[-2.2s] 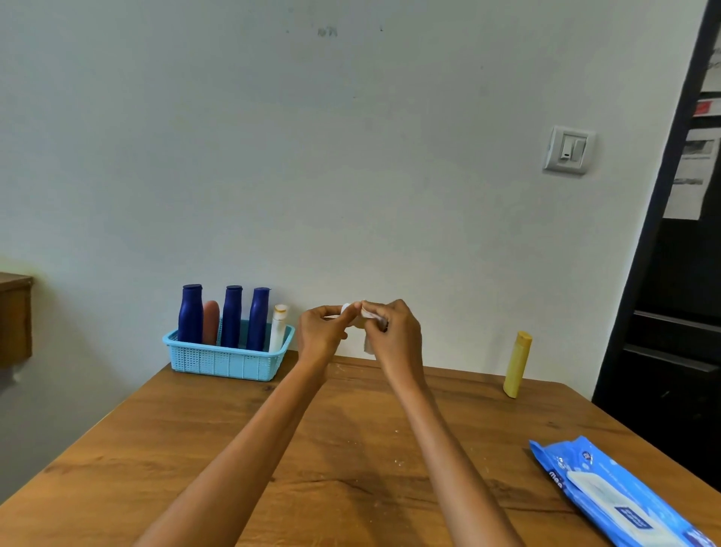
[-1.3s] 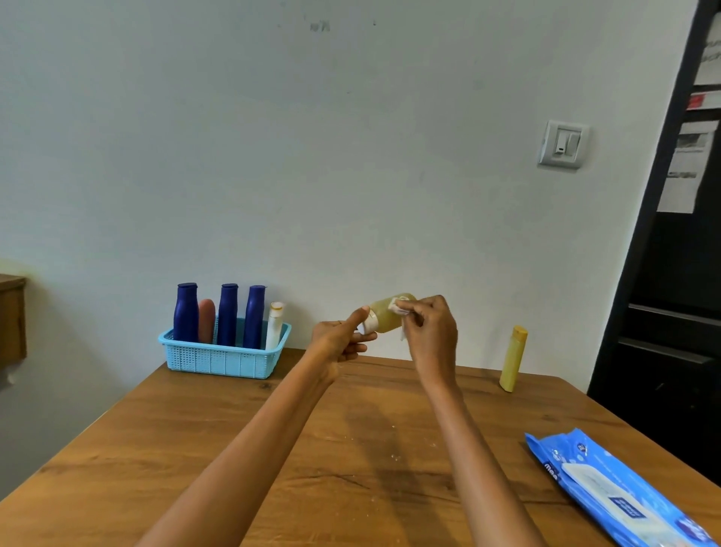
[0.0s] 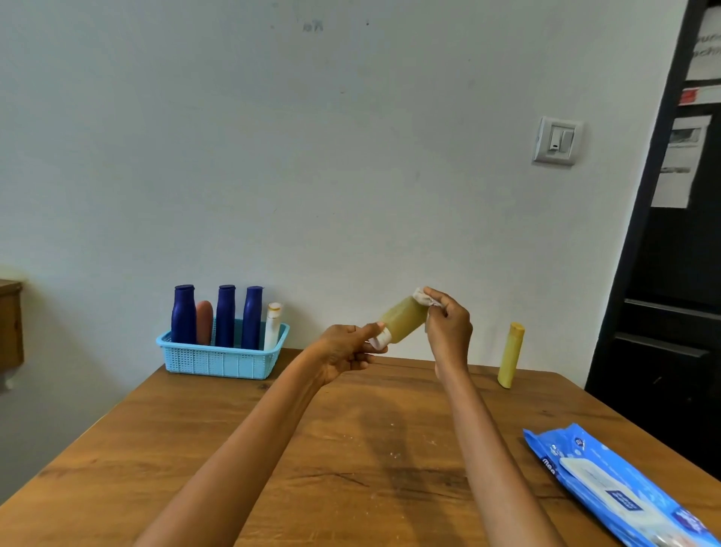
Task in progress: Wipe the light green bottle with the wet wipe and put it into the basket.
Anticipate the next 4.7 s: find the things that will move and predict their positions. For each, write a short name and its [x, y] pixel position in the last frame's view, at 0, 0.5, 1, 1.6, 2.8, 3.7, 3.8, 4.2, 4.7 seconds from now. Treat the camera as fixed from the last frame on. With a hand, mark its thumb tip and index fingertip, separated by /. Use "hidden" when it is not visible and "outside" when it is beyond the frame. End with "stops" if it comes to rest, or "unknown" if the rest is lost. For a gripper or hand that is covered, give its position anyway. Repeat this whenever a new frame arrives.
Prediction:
light green bottle with white cap: [402, 319] [386, 329] [384, 307] [346, 287] [349, 299] [371, 303] [378, 303] [365, 295] [375, 293]
white wet wipe: [425, 298] [391, 305] [407, 320] [381, 329] [370, 337] [388, 344] [392, 343] [383, 341] [384, 343]
left hand: [381, 324]/[380, 339] [383, 335]/[381, 346] [380, 326]/[384, 336] [362, 306]/[359, 310] [366, 319]/[355, 315] [378, 327]/[371, 324] [376, 330]/[372, 324] [370, 322]/[363, 320] [376, 327]/[368, 317]
right hand: [440, 307]/[426, 286] [407, 309]/[388, 297] [417, 317]/[410, 299] [389, 312]/[382, 317] [373, 320]/[366, 315] [390, 318]/[381, 322] [395, 321]/[387, 322] [386, 319]/[379, 315] [388, 322]/[380, 327]

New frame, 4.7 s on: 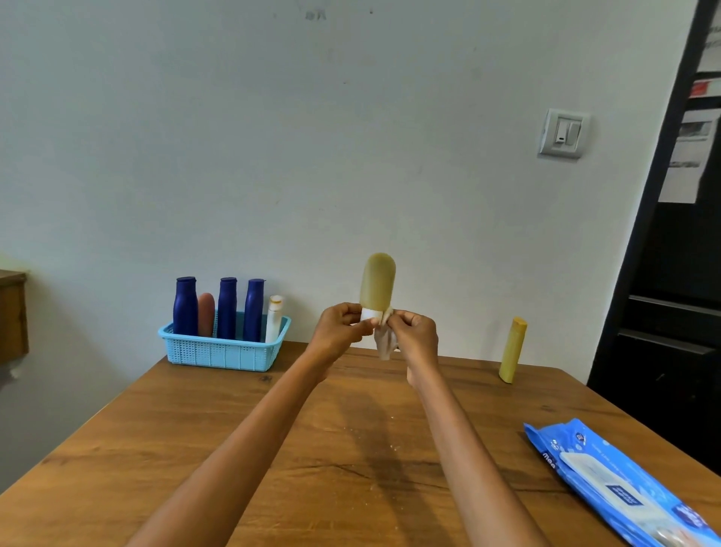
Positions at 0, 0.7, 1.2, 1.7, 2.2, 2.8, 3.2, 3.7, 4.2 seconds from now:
light green bottle with white cap: [376, 286] [366, 371] [387, 378] [371, 373] [362, 338] [340, 321] [336, 325] [352, 316] [367, 311]
white wet wipe: [385, 336] [388, 362] [416, 352] [422, 353] [372, 307] [371, 330] [348, 328] [381, 332] [377, 318]
left hand: [377, 320]/[369, 311] [367, 344]/[362, 346] [391, 361]/[388, 341] [404, 368]/[394, 353] [361, 305]/[365, 315] [333, 290]/[330, 298] [328, 294]/[320, 307] [336, 303]/[330, 316] [361, 314]/[356, 335]
right hand: [390, 315]/[381, 321] [390, 340]/[382, 349] [422, 336]/[414, 337] [429, 335]/[423, 337] [376, 302]/[367, 290] [369, 323]/[361, 323] [354, 329]/[343, 319] [391, 316]/[389, 305] [383, 313]/[380, 303]

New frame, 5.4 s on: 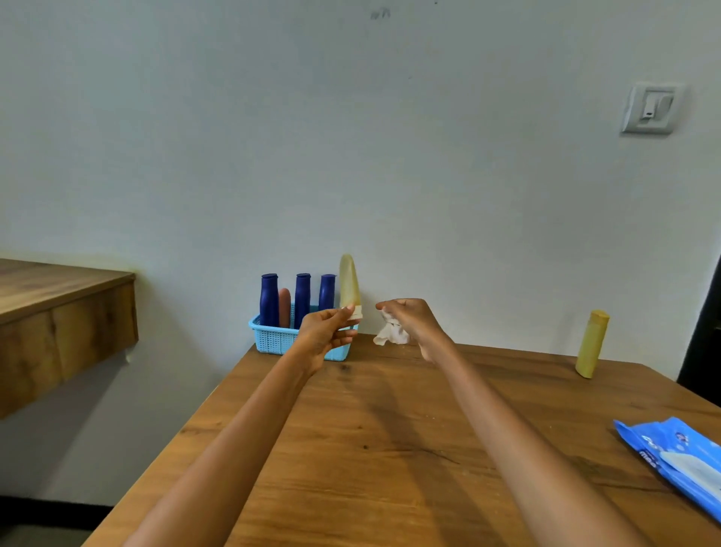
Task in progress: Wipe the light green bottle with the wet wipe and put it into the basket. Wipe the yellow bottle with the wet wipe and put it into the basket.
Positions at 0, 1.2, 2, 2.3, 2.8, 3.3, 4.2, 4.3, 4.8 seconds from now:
light green bottle with white cap: [349, 288] [324, 295] [297, 311] stops
white wet wipe: [391, 329] [350, 298] [309, 320] [309, 323] [336, 305] [493, 316] [627, 335] [629, 334] [567, 296]
yellow bottle: [591, 344] [591, 344] [591, 344] [591, 344] [591, 344] [591, 344] [585, 346] [585, 346] [527, 331]
left hand: [352, 306]/[354, 314] [304, 305]/[305, 296] [257, 307]/[261, 301] [258, 306]/[259, 300] [306, 303]/[303, 293] [466, 323]/[467, 323] [610, 326]/[594, 312] [610, 329]/[591, 311] [529, 290]/[524, 275]
right hand: [385, 304]/[378, 312] [326, 278]/[331, 274] [283, 301]/[304, 306] [282, 305]/[302, 310] [335, 300]/[334, 290] [490, 313]/[491, 303] [630, 323]/[632, 317] [633, 325]/[636, 318] [566, 282]/[562, 273]

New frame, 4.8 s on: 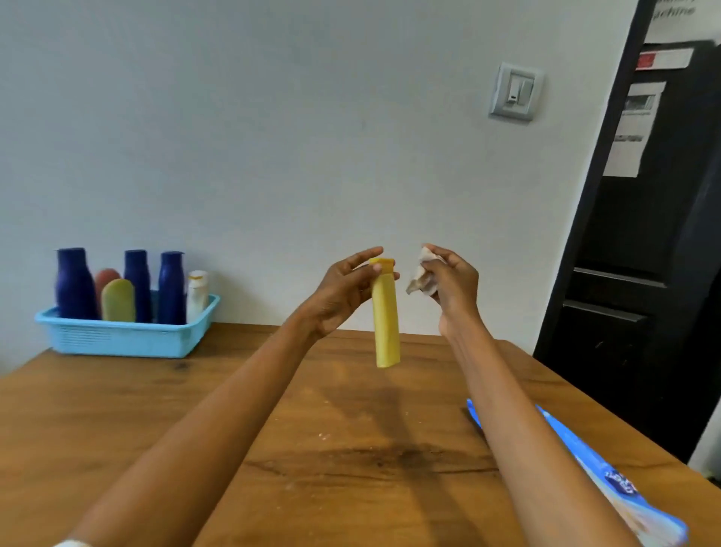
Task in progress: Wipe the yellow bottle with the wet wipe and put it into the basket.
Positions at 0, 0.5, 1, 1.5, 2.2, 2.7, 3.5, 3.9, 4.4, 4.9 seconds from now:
white wet wipe: [424, 274] [306, 219] [292, 243] [287, 250] [269, 224] [270, 238] [257, 280] [246, 260] [257, 264] [262, 274]
yellow bottle: [385, 314] [280, 273] [282, 270] [280, 270] [268, 269] [272, 270] [251, 268] [255, 265] [253, 267] [241, 266]
left hand: [383, 267]/[385, 252] [259, 215]/[280, 201] [264, 220]/[272, 204] [256, 225]/[267, 202] [244, 223]/[256, 203] [246, 223]/[255, 204] [230, 218]/[240, 201] [228, 221]/[235, 201] [228, 222]/[230, 202] [214, 221]/[216, 204]
right hand: [423, 259]/[420, 249] [299, 207]/[305, 202] [281, 228]/[284, 224] [281, 238]/[278, 235] [269, 243]/[270, 218] [281, 248]/[274, 238] [268, 264]/[260, 275] [255, 264]/[249, 253] [277, 263]/[258, 257] [278, 276]/[264, 269]

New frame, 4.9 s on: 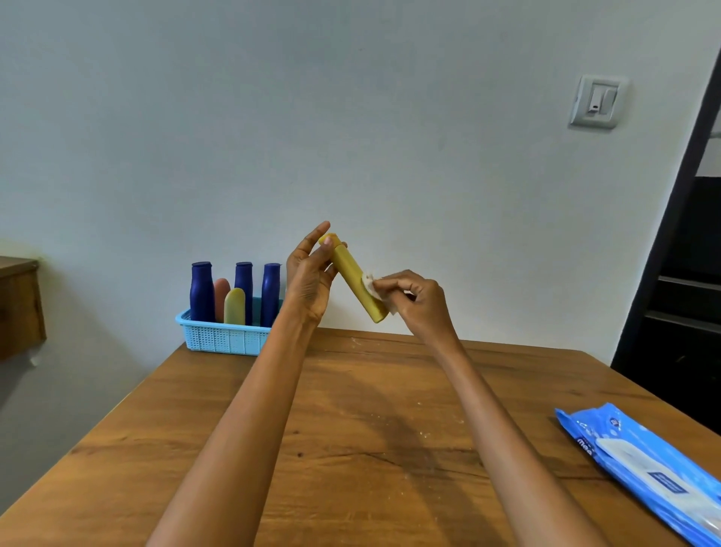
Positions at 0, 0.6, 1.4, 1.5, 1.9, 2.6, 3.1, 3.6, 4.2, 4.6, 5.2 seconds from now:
white wet wipe: [372, 286] [382, 287] [399, 312] [402, 311] [407, 320] [405, 316] [391, 277] [379, 279] [383, 278] [397, 304] [380, 303]
yellow bottle: [356, 280] [376, 315] [382, 344] [382, 343] [383, 344] [388, 331] [396, 314] [391, 314] [388, 312] [370, 292] [375, 302]
left hand: [332, 240]/[331, 226] [375, 273]/[365, 260] [399, 309]/[381, 290] [396, 307]/[378, 289] [402, 311]/[389, 301] [388, 288]/[375, 281] [377, 268]/[390, 265] [373, 272]/[382, 268] [370, 271]/[384, 266] [338, 255]/[351, 246] [345, 261]/[355, 251]
right hand: [386, 288]/[373, 282] [385, 288]/[379, 275] [402, 313]/[398, 302] [403, 312]/[401, 302] [410, 308]/[408, 304] [406, 302]/[402, 308] [398, 287]/[388, 275] [386, 297]/[373, 281] [386, 290]/[375, 266] [408, 290]/[393, 297] [388, 287]/[378, 299]

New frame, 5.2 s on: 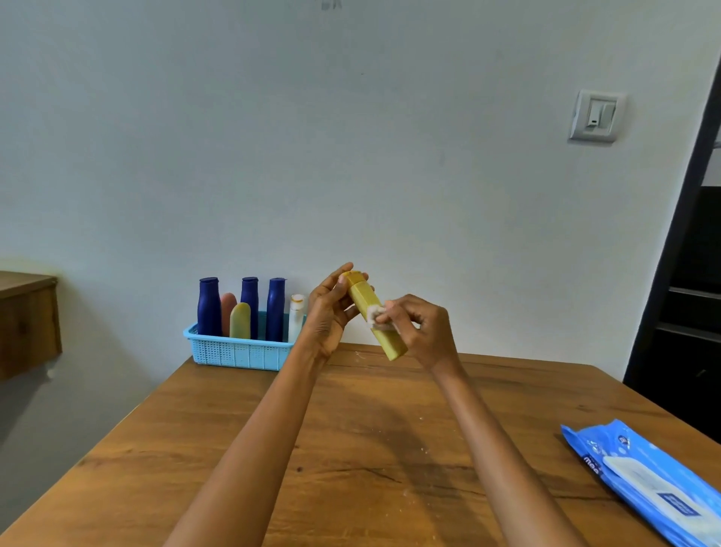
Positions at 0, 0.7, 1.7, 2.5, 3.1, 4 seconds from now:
white wet wipe: [379, 317] [386, 291] [366, 296] [378, 282] [390, 324] [395, 327]
yellow bottle: [375, 316] [388, 325] [363, 309] [381, 318] [372, 308] [377, 323]
left hand: [345, 276]/[356, 266] [375, 280]/[373, 264] [343, 271]/[339, 262] [364, 276]/[366, 268] [352, 271]/[345, 257] [384, 301]/[372, 273]
right hand: [387, 301]/[377, 313] [399, 286]/[380, 288] [373, 309]/[364, 291] [381, 298]/[376, 278] [395, 319]/[382, 325] [398, 317]/[385, 317]

